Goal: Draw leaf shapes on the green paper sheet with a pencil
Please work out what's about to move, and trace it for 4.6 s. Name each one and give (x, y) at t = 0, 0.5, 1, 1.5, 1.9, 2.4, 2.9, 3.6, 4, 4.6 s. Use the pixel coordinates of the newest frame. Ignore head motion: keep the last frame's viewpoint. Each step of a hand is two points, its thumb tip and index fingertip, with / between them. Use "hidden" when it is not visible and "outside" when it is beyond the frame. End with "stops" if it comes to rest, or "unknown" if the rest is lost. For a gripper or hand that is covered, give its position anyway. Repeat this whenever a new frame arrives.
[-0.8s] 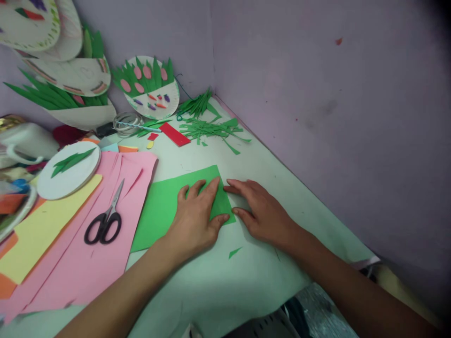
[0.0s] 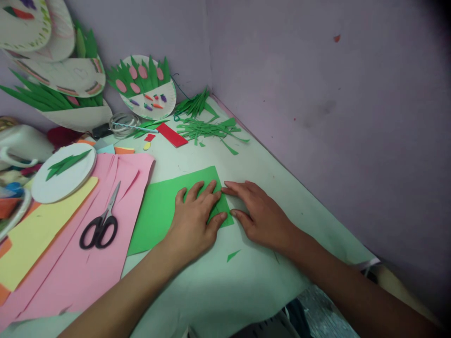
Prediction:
left hand: (222, 213)/(222, 195) (222, 214)/(222, 194) (222, 213)/(223, 188) (223, 213)/(222, 188) (218, 217)/(219, 194) (213, 217)/(218, 197) (213, 217)/(219, 197) (213, 217)/(220, 196) (215, 215)/(220, 195) (211, 214)/(219, 202)
right hand: (235, 209)/(221, 184) (236, 208)/(226, 180) (236, 208)/(224, 182) (243, 212)/(232, 194) (250, 235)/(226, 216) (252, 239)/(229, 226) (251, 238)/(226, 227) (253, 238)/(229, 224) stops

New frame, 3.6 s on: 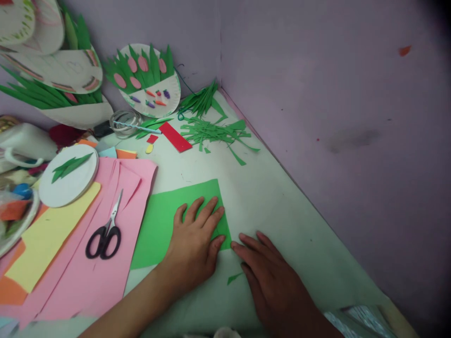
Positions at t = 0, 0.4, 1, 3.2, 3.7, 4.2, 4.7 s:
light blue pencil: (137, 128) (137, 128) (137, 128) (137, 128) (136, 133) (135, 116) (307, 207)
left hand: (216, 234)/(224, 211) (218, 232)/(224, 210) (214, 232)/(223, 218) (224, 237)/(224, 220) unknown

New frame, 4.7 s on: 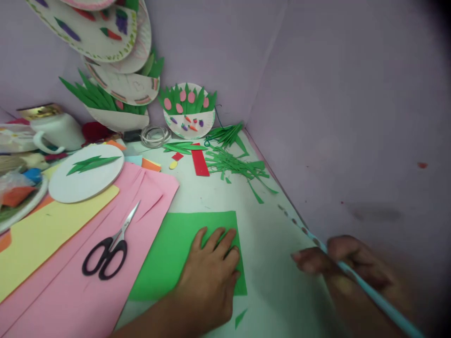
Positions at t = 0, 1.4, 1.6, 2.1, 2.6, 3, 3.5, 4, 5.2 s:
light blue pencil: (345, 269) (309, 229) (308, 231) (307, 233) (305, 237) (304, 236) (303, 235) (302, 233) (303, 237)
right hand: (335, 256)/(327, 260) (254, 219)/(251, 230) (254, 221)/(249, 230) (252, 222)/(248, 230) (251, 222)/(247, 231) (252, 222)/(248, 230) (252, 223)/(249, 231) (253, 225)/(250, 235) (253, 223)/(249, 232)

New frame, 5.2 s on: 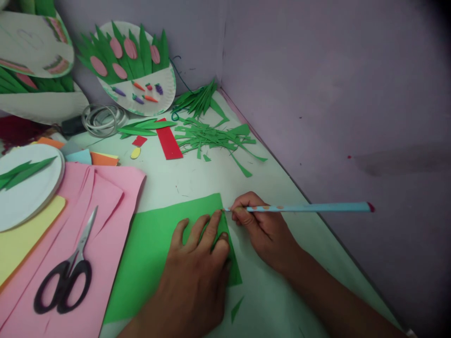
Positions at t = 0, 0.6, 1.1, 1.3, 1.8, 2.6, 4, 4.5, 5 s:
light blue pencil: (298, 207) (297, 205) (296, 202) (296, 201) (293, 197) (317, 224) (338, 277) (340, 283) (344, 289)
right hand: (237, 207)/(233, 218) (237, 208)/(235, 219) (238, 209)/(237, 223) (237, 210)/(237, 225) (238, 210)/(240, 228) (260, 226)/(256, 244) (256, 261)/(254, 282) (255, 265)/(252, 278) (255, 268)/(253, 282)

